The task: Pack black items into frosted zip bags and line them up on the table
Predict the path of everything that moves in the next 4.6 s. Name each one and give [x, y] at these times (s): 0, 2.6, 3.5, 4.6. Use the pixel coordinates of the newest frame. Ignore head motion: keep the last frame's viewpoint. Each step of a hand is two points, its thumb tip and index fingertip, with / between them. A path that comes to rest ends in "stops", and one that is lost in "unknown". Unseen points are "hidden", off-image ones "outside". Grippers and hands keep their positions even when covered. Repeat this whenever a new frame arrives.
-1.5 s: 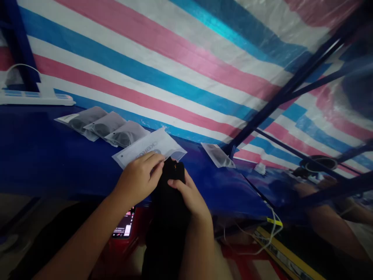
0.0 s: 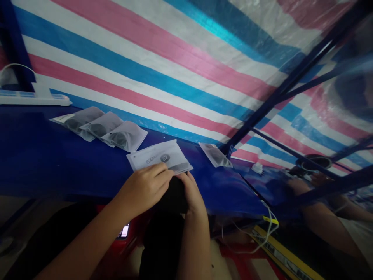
frosted zip bag with logo: [160, 157] [163, 172] [143, 155] [169, 158]
folded black fabric item: [174, 193] [158, 174] [140, 156] hidden
left hand: [167, 178]/[174, 178] [155, 174]/[156, 166] [137, 147]/[138, 142] [157, 173]/[155, 180]
right hand: [175, 171]/[173, 165] [154, 170]/[158, 163] [156, 174]/[156, 182] [166, 167]/[175, 167]

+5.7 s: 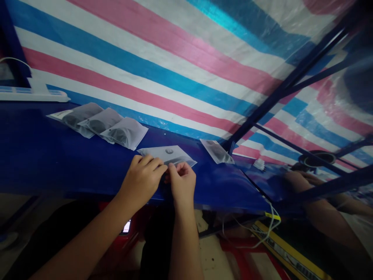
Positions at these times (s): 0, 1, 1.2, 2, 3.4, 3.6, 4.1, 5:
frosted zip bag with logo: [168, 156] [163, 159] [163, 160] [173, 160] [144, 135] stops
frosted zip bag with barcode label: [217, 152] [217, 152] [217, 152] [217, 152] [217, 152] [217, 152] [217, 152] [180, 158]
black fabric item with orange lettering: [218, 152] [218, 152] [218, 152] [218, 152] [218, 152] [218, 152] [218, 152] [182, 157]
left hand: [162, 170]/[166, 171] [156, 173]/[158, 177] [158, 175]/[164, 177] [146, 157]/[146, 160] [149, 161]/[145, 170] [147, 160]/[145, 165] [146, 158]/[146, 163] [147, 156]/[147, 158]
right hand: [170, 164]/[177, 171] [192, 161]/[200, 163] [183, 162]/[191, 160] [184, 162]/[184, 166] [156, 139]/[154, 139] [155, 140]/[157, 138] [152, 135]/[149, 131] [197, 167]/[192, 153]

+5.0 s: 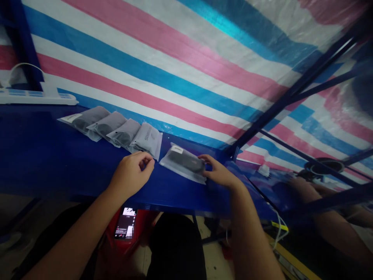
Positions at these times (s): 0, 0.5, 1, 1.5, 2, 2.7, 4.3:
frosted zip bag with barcode label: [184, 163] [166, 174] [177, 173] [179, 170] [179, 170] [180, 168] [172, 164]
black fabric item with orange lettering: [186, 162] [167, 170] [177, 169] [179, 167] [178, 167] [180, 167] [172, 163]
right hand: [201, 172]/[196, 158] [186, 169]/[187, 161] [152, 186]/[149, 181] [149, 176]/[145, 174] [153, 173]/[149, 173] [152, 174]/[149, 173] [196, 182]/[195, 179]

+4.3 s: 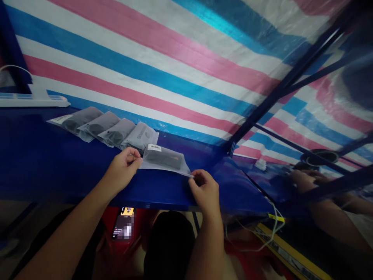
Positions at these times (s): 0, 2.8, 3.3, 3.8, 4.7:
frosted zip bag with barcode label: [166, 161] [169, 164] [170, 165] [170, 164] [173, 164]
left hand: [144, 160]/[140, 159] [149, 166]/[146, 166] [149, 167]/[146, 166] [149, 166]/[146, 166] [153, 170]/[151, 167]
right hand: [192, 178]/[192, 176] [135, 204]/[132, 198] unknown

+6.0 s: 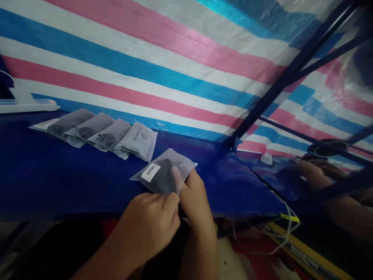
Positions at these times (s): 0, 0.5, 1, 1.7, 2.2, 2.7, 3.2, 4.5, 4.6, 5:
frosted zip bag with barcode label: [165, 172] [167, 174] [161, 175] [165, 174] [168, 172] [165, 179] [165, 181] [163, 187] stops
black fabric item with orange lettering: [163, 175] [163, 178] [158, 172] [163, 171] [164, 170] [164, 176] [165, 179] [171, 190] [172, 191] [174, 198]
left hand: [169, 204]/[170, 215] [150, 165]/[149, 159] [148, 161]/[146, 157] [146, 159]/[143, 174] [145, 159]/[135, 180] [146, 163]/[135, 181] [146, 163]/[142, 174] [138, 159]/[135, 163] [134, 157]/[131, 158] [151, 171]/[152, 171]
right hand: [174, 168]/[173, 165] [172, 164]/[169, 161] [156, 167]/[161, 154] [161, 169]/[166, 150] [163, 172]/[171, 151] [172, 175]/[173, 160] [174, 180]/[173, 165] [178, 197]/[175, 173] [177, 193]/[174, 171] [174, 193]/[170, 170]

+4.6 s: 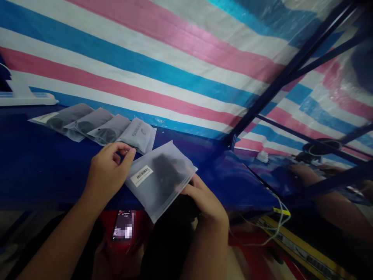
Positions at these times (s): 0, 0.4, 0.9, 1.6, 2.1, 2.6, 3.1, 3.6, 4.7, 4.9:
frosted zip bag with barcode label: [161, 180] [160, 181] [159, 181] [157, 177] [158, 175] [148, 191] [148, 189] [157, 184] [160, 159] [154, 156]
black fabric item with orange lettering: [170, 184] [172, 191] [173, 197] [176, 202] [182, 214] [183, 196] [182, 186] [189, 179] [190, 164] [187, 161]
left hand: [134, 151]/[130, 152] [150, 165]/[150, 165] [147, 164]/[146, 167] [151, 163]/[153, 159] [153, 167]/[159, 161] [155, 180]/[163, 170] [156, 177]/[162, 172] [154, 174]/[158, 167] [148, 168]/[159, 165] [143, 165]/[152, 164]
right hand: [175, 187]/[172, 166] [172, 186]/[169, 164] [173, 186]/[170, 167] [172, 194]/[167, 175] [189, 226]/[172, 189] [192, 198]/[179, 167] [185, 188]/[182, 161] [192, 180]/[191, 160] [196, 166]/[196, 151] [187, 166]/[195, 152]

